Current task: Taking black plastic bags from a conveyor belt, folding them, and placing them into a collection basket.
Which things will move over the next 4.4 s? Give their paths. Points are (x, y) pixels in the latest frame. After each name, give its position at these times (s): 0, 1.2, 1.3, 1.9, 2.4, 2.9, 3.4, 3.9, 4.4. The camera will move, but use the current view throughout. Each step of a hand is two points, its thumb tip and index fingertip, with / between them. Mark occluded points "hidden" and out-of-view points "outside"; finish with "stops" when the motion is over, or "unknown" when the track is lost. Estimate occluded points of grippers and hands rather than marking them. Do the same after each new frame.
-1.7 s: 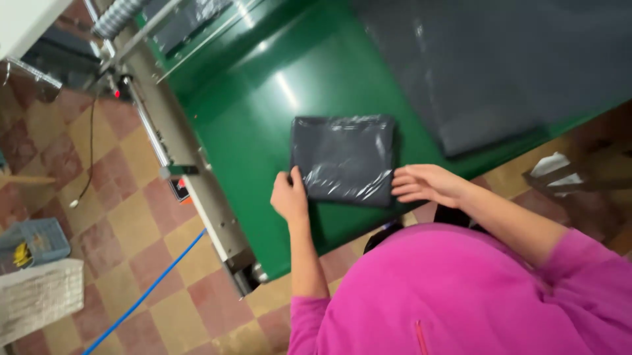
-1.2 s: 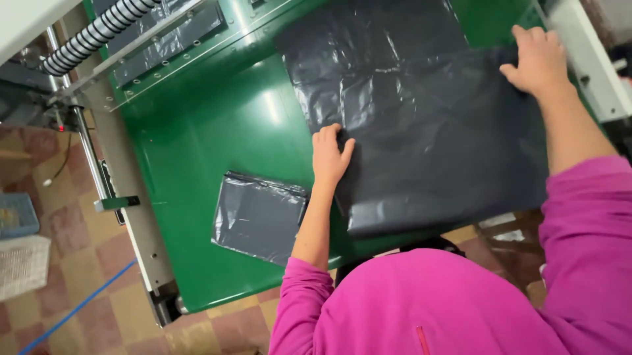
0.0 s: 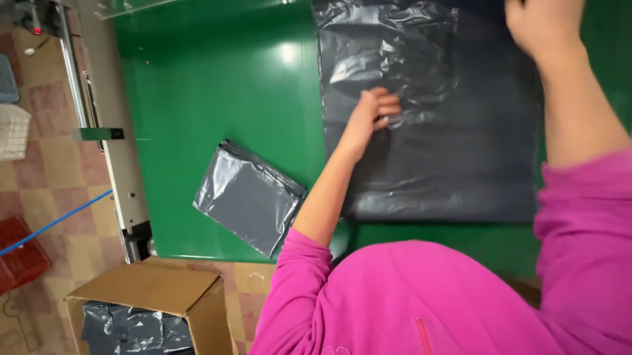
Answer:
black plastic bag: (249, 198) (249, 198) (249, 198) (249, 198) (249, 213) (249, 228) outside hidden hidden
large black plastic bag: (433, 113) (449, 194) (470, 178) (466, 219) (244, 232) (236, 244) outside outside outside
left hand: (367, 92)/(385, 89) (423, 189)/(410, 197) (421, 135)/(409, 168) (411, 215)/(405, 208) (199, 208)/(192, 206) (217, 206)/(204, 194) outside outside outside

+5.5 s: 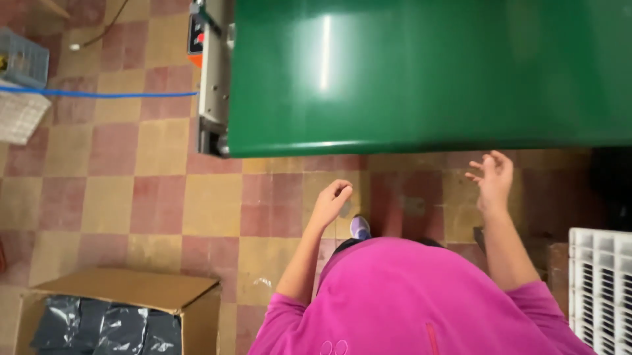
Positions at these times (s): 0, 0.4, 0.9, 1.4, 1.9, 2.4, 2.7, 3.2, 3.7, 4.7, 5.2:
black plastic bag: hidden (305, 28) (305, 28) (328, 91) (337, 42) (332, 50) (338, 66) (337, 63) (342, 48) (342, 65) (346, 68)
large black plastic bag: hidden hidden (501, 116) (497, 85) (478, 89) stops
left hand: (350, 190)/(351, 187) (319, 168)/(327, 167) (286, 171)/(308, 168) (287, 133)/(298, 126) outside (254, 111)/(247, 116) (268, 96)/(260, 110) (270, 85)/(256, 81) (258, 16)/(296, 22) (317, 77)/(293, 52) (320, 144)/(314, 140)
right hand: (488, 160)/(492, 152) (498, 156)/(493, 157) (515, 166)/(499, 159) (592, 37)/(554, 36) (408, 57)/(378, 74) (391, 88)/(388, 82) (407, 64)/(409, 68) outside outside (356, 50)/(362, 22) (337, 141)/(333, 120)

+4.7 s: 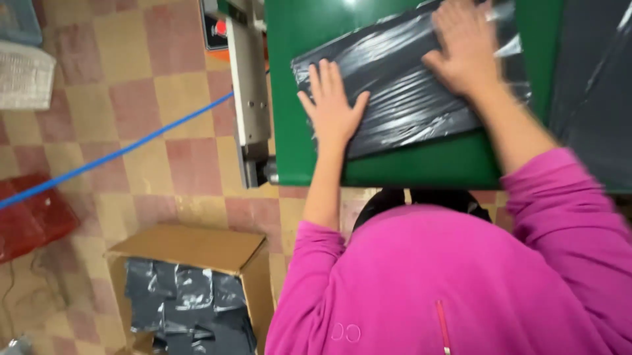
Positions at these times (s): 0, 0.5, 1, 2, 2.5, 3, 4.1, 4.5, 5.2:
black plastic bag: (407, 84) (423, 117) (431, 114) (435, 77) stops
large black plastic bag: (597, 84) (597, 84) (597, 84) outside (621, 26) outside outside outside (498, 94)
left hand: (368, 96)/(334, 63) (379, 191)/(371, 184) (370, 113)/(355, 110) (565, 14)/outside outside outside outside (628, 29)/(594, 27) (437, 103)/(422, 91)
right hand: (426, 58)/(439, 13) (401, 191)/(397, 169) (486, 139)/(458, 141) outside unknown

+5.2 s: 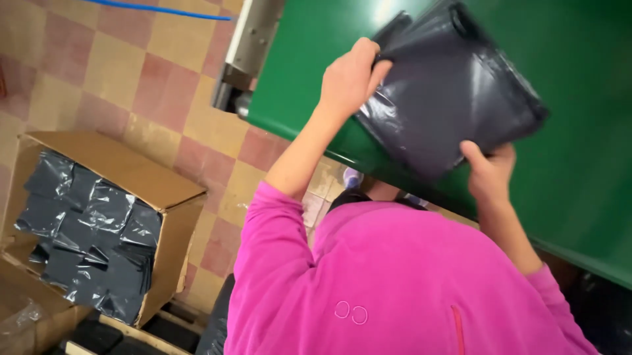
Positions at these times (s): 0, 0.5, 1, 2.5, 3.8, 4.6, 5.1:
black plastic bag: (390, 39) (403, 96) (440, 170) hidden hidden hidden hidden
large black plastic bag: (449, 94) (421, 89) (454, 159) hidden hidden hidden hidden
black plastic bag: hidden hidden hidden hidden (338, 21) outside outside
large black plastic bag: hidden hidden hidden hidden (606, 97) (576, 100) (576, 100)
left hand: (394, 72)/(386, 56) (388, 56)/(370, 25) (425, 154)/(458, 152) (450, 259)/(457, 254) (300, 145)/(314, 148) outside (259, 45)/(247, 44)
right hand: (468, 145)/(486, 125) (435, 116)/(467, 96) (466, 181)/(522, 142) outside (510, 216)/(503, 208) (480, 39)/(429, 46) (432, 91)/(426, 93)

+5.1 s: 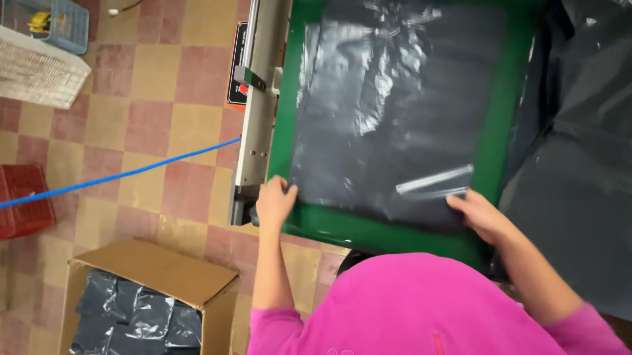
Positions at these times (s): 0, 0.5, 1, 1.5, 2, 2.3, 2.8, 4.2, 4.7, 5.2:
black plastic bag: (395, 113) (388, 142) (386, 141) (386, 123) (391, 140) (384, 154) (406, 198) (414, 167) stops
large black plastic bag: (578, 158) (578, 158) (578, 158) (578, 158) (578, 158) (578, 158) (578, 158) (506, 195) (495, 155) (516, 154)
left hand: (295, 179)/(284, 178) (302, 195)/(294, 200) (301, 214)/(295, 208) (351, 163)/(339, 146) (282, 93)/(330, 94) (301, 126)/(304, 118) (343, 248)/(344, 242) (509, 140)/(516, 126) (475, 65)/(462, 66) (520, 95)/(524, 112)
right hand: (452, 191)/(445, 189) (466, 131)/(468, 127) (472, 138)/(487, 126) unknown

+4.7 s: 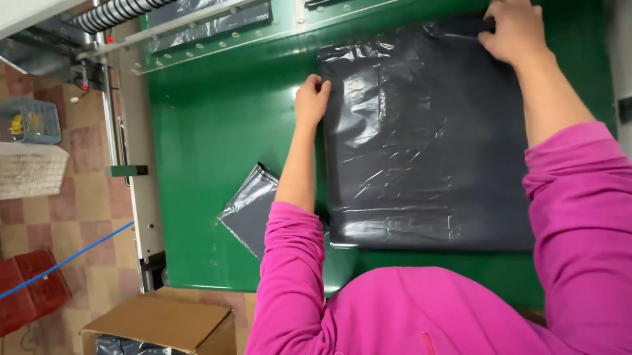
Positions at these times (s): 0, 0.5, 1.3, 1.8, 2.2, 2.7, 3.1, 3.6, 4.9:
black plastic bag: (253, 212) (253, 212) (253, 212) (253, 212) (253, 212) (253, 212) (251, 240) (249, 278) hidden
large black plastic bag: (430, 138) (432, 143) (414, 200) (481, 208) (488, 216) (435, 321) (297, 215) (251, 281) outside
left hand: (328, 82)/(321, 83) (342, 117)/(373, 121) (355, 228)/(352, 226) (438, 163)/(426, 188) (447, 175)/(431, 164) (347, 334)/(338, 318) (260, 193)/(240, 179) (228, 274)/(224, 268) outside
right hand: (481, 37)/(491, 21) (509, 51)/(506, 42) (434, 250)/(429, 226) (481, 259)/(480, 257) (510, 256)/(494, 241) (448, 296)/(459, 271) (315, 248)/(335, 229) (288, 276)/(307, 255) outside

